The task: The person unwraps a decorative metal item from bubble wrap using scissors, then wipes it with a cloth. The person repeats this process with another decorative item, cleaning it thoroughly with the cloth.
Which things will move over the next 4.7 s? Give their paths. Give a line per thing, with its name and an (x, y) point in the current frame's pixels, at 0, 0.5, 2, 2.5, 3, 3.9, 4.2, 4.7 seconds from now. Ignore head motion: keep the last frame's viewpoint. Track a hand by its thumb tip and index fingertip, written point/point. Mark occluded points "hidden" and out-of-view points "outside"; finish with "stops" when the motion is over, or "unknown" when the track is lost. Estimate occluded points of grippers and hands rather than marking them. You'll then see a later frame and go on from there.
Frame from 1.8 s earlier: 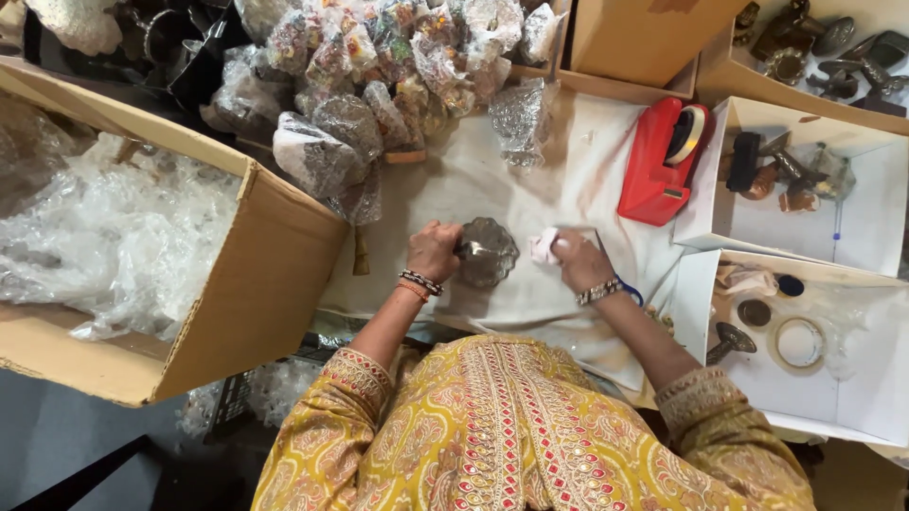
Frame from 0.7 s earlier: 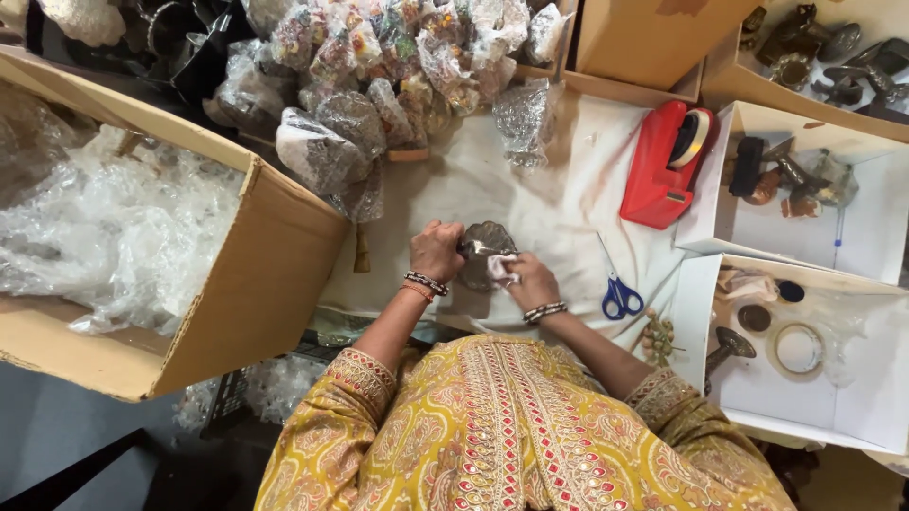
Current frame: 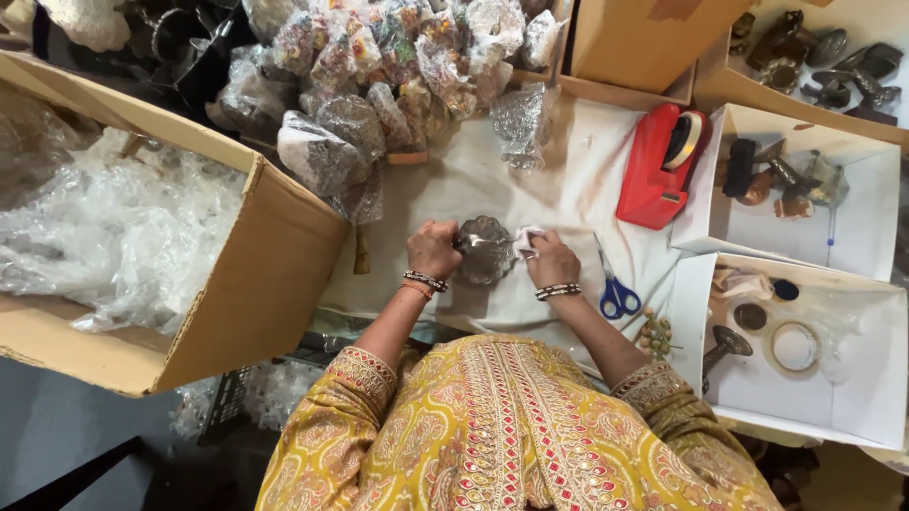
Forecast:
dark metal peacock ornament with scalloped dish: (481, 248) (451, 216) (478, 240) (474, 211) stops
small pinkish-white wiping cloth: (527, 241) (536, 244) (535, 242) (537, 243) (524, 217) (497, 213) (497, 210) (489, 248)
left hand: (451, 242)/(454, 238) (442, 245)/(425, 230) (454, 230)/(442, 240) (455, 226)/(439, 188) (457, 194)/(454, 167) (463, 192)/(479, 173) stops
right hand: (527, 253)/(529, 245) (533, 253)/(540, 245) (540, 258)/(539, 245) (536, 254)/(540, 245) (524, 232)/(524, 220) (509, 226)/(499, 215) (499, 224)/(484, 214) (497, 264)/(491, 250)

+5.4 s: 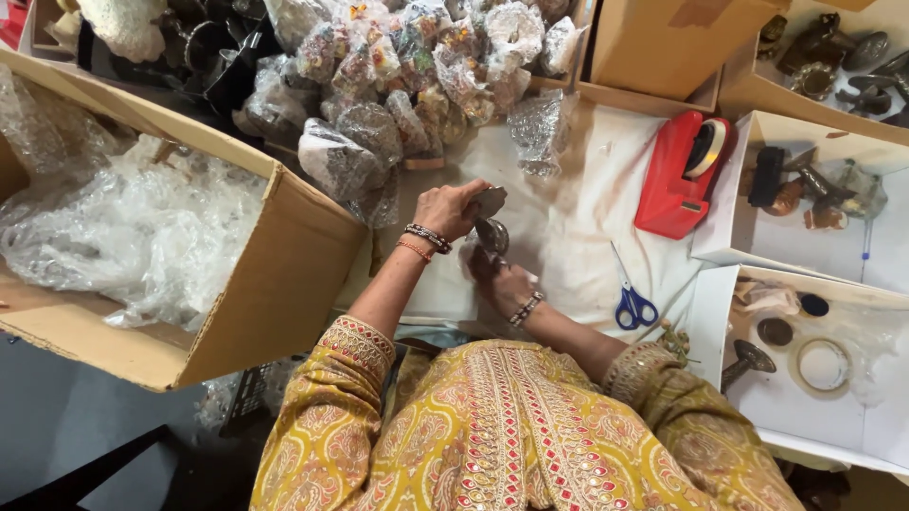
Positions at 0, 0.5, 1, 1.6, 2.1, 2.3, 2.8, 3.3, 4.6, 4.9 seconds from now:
small pinkish-white wiping cloth: (474, 258) (507, 219) (509, 220) (465, 268) (458, 259) (478, 263) (513, 219) (512, 229) (472, 267) (506, 257)
right hand: (487, 274)/(477, 257) (516, 236)/(498, 223) (507, 243)/(499, 225) (462, 283)/(457, 263) (469, 272)/(462, 248) (501, 281)/(484, 261) (526, 243)/(510, 230) (501, 248)/(496, 231) (487, 282)/(473, 264) (524, 271)/(518, 263)

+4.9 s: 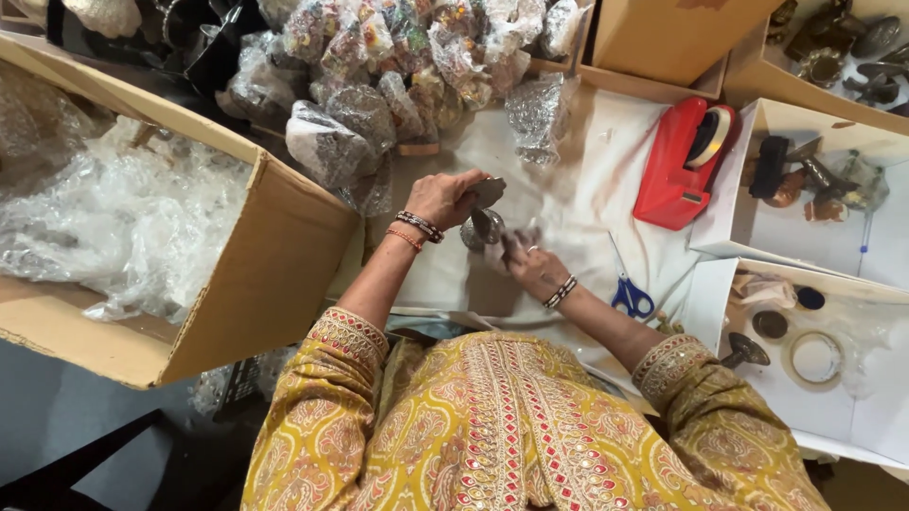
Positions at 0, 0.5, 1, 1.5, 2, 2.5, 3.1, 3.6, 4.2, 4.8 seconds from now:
dark metal peacock ornament with scalloped dish: (483, 214) (481, 213) (485, 213) (484, 211) (485, 213) (488, 213) (490, 191) (490, 190) (483, 162) (466, 130)
small pinkish-white wiping cloth: (503, 248) (513, 204) (498, 253) (444, 249) (483, 259) (524, 198) (513, 199) (516, 198) (503, 210) (496, 169)
left hand: (473, 195)/(485, 178) (475, 196)/(485, 177) (474, 194)/(486, 178) (472, 197)/(484, 177) (475, 194)/(486, 175) (483, 195)/(496, 179) (494, 169)/(503, 160) (493, 171)/(497, 163) (485, 137)/(491, 138) (479, 163)/(475, 142)
right hand: (521, 263)/(515, 255) (502, 236)/(490, 224) (499, 274)/(490, 246) (454, 257)/(443, 243) (503, 274)/(489, 261) (527, 231)/(519, 225) (497, 221)/(495, 199) (504, 222)/(496, 201) (500, 234)/(490, 215) (484, 191)/(486, 164)

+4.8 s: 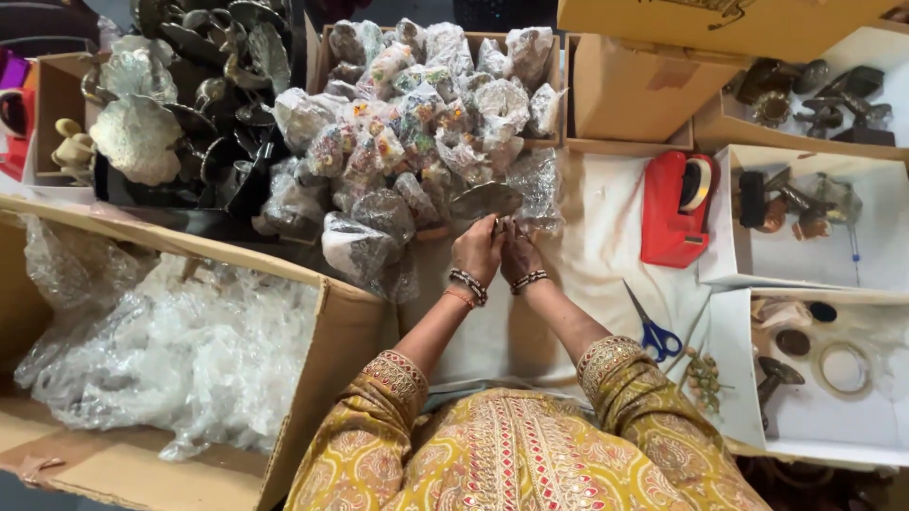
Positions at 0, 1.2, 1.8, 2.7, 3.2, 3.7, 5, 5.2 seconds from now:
small pinkish-white wiping cloth: (513, 227) (522, 239) (521, 218) (520, 185) (532, 195) (505, 181) (535, 199) (517, 185)
left hand: (503, 234)/(496, 215) (500, 241)/(493, 228) (497, 241)/(491, 230) (495, 240)/(493, 232) (501, 230)/(481, 185) stops
right hand: (505, 250)/(502, 224) (500, 261)/(506, 234) (482, 277)/(479, 267) (522, 198)/(521, 186) (531, 206)/(539, 194) (515, 202)/(510, 179) (532, 209)/(535, 201) (525, 201)/(525, 188)

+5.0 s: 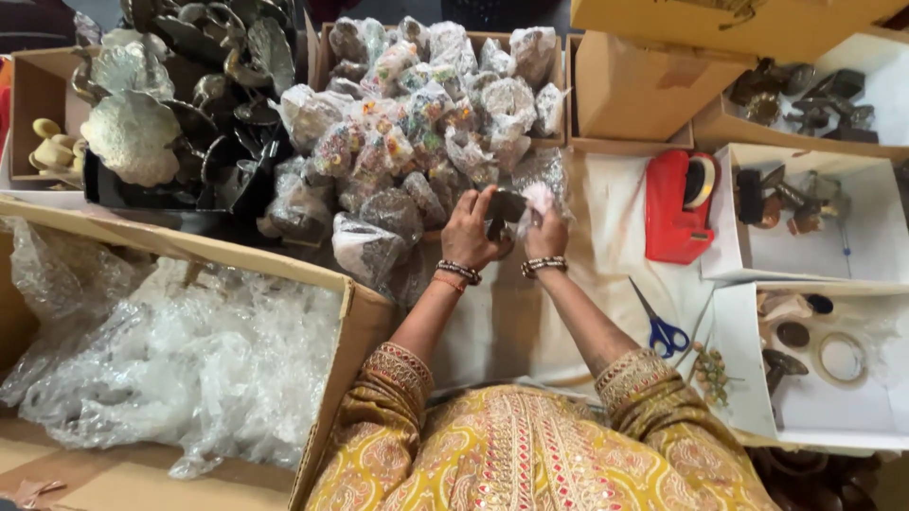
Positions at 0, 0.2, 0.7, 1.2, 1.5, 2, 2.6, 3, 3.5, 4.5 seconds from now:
dark metal peacock ornament with scalloped dish: (501, 214) (499, 218) (501, 237) (500, 245) (487, 256) (490, 253) (491, 243) (482, 250) (495, 248) (491, 255)
small pinkish-white wiping cloth: (537, 200) (521, 187) (530, 245) (538, 278) (499, 244) (508, 224) (498, 226) (489, 250) (519, 220) (506, 240)
left hand: (506, 233)/(494, 186) (501, 231)/(492, 185) (499, 248)/(501, 196) (509, 254)/(499, 245) (501, 260)/(497, 242) (500, 261)/(501, 240) (499, 256)/(498, 241) (498, 260)/(495, 240) (500, 260)/(502, 243) (505, 263)/(502, 250)
right hand: (534, 210)/(537, 202) (529, 203)/(529, 189) (527, 253)/(533, 247) (538, 284)/(534, 272) (511, 260)/(515, 240) (520, 228)/(510, 220) (505, 217)/(495, 216) (496, 254)/(500, 228) (516, 225)/(515, 221) (512, 253)/(507, 235)

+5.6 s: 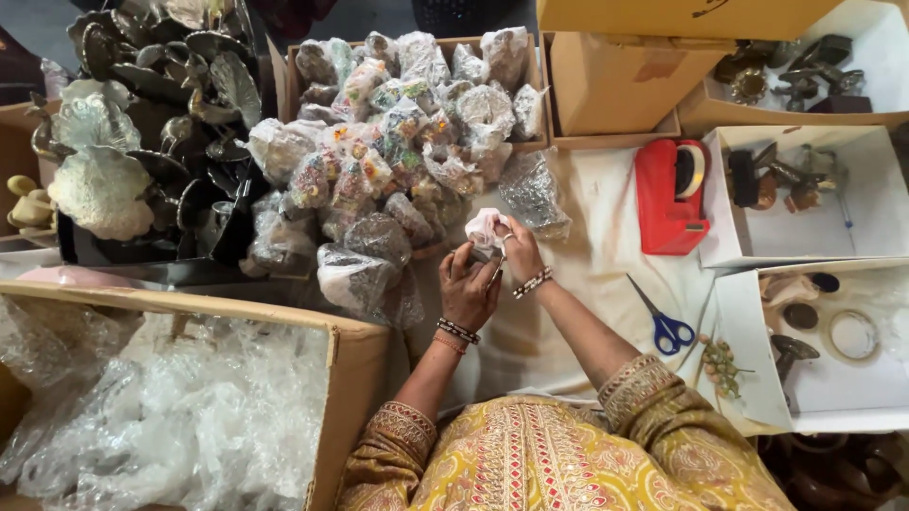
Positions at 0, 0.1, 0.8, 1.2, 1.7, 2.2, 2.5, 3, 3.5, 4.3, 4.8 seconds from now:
dark metal peacock ornament with scalloped dish: (487, 260) (488, 256) (492, 262) (483, 261) (488, 257) (484, 261) (490, 260) (493, 255) (486, 256) (489, 283) (495, 283)
small pinkish-white wiping cloth: (484, 229) (488, 224) (490, 233) (487, 235) (484, 230) (486, 247) (485, 231) (507, 263) (511, 269) (492, 243) (500, 272)
left hand: (498, 273)/(498, 260) (498, 274)/(498, 259) (500, 274)/(500, 258) (493, 275)/(498, 257) (497, 274)/(499, 258) (495, 275)/(495, 256) (498, 273)/(501, 258) (519, 264)/(494, 256) (505, 253)/(480, 262) (483, 267)/(479, 261) (492, 263)/(489, 261)
right hand: (502, 228)/(492, 222) (502, 220)/(498, 217) (507, 228)/(495, 220) (499, 242)/(491, 231) (499, 223)/(484, 223) (491, 261)/(490, 245) (505, 226)/(491, 222) (517, 263)/(507, 263) (496, 298)/(506, 270) (496, 272)/(496, 247) (508, 268)/(498, 256)

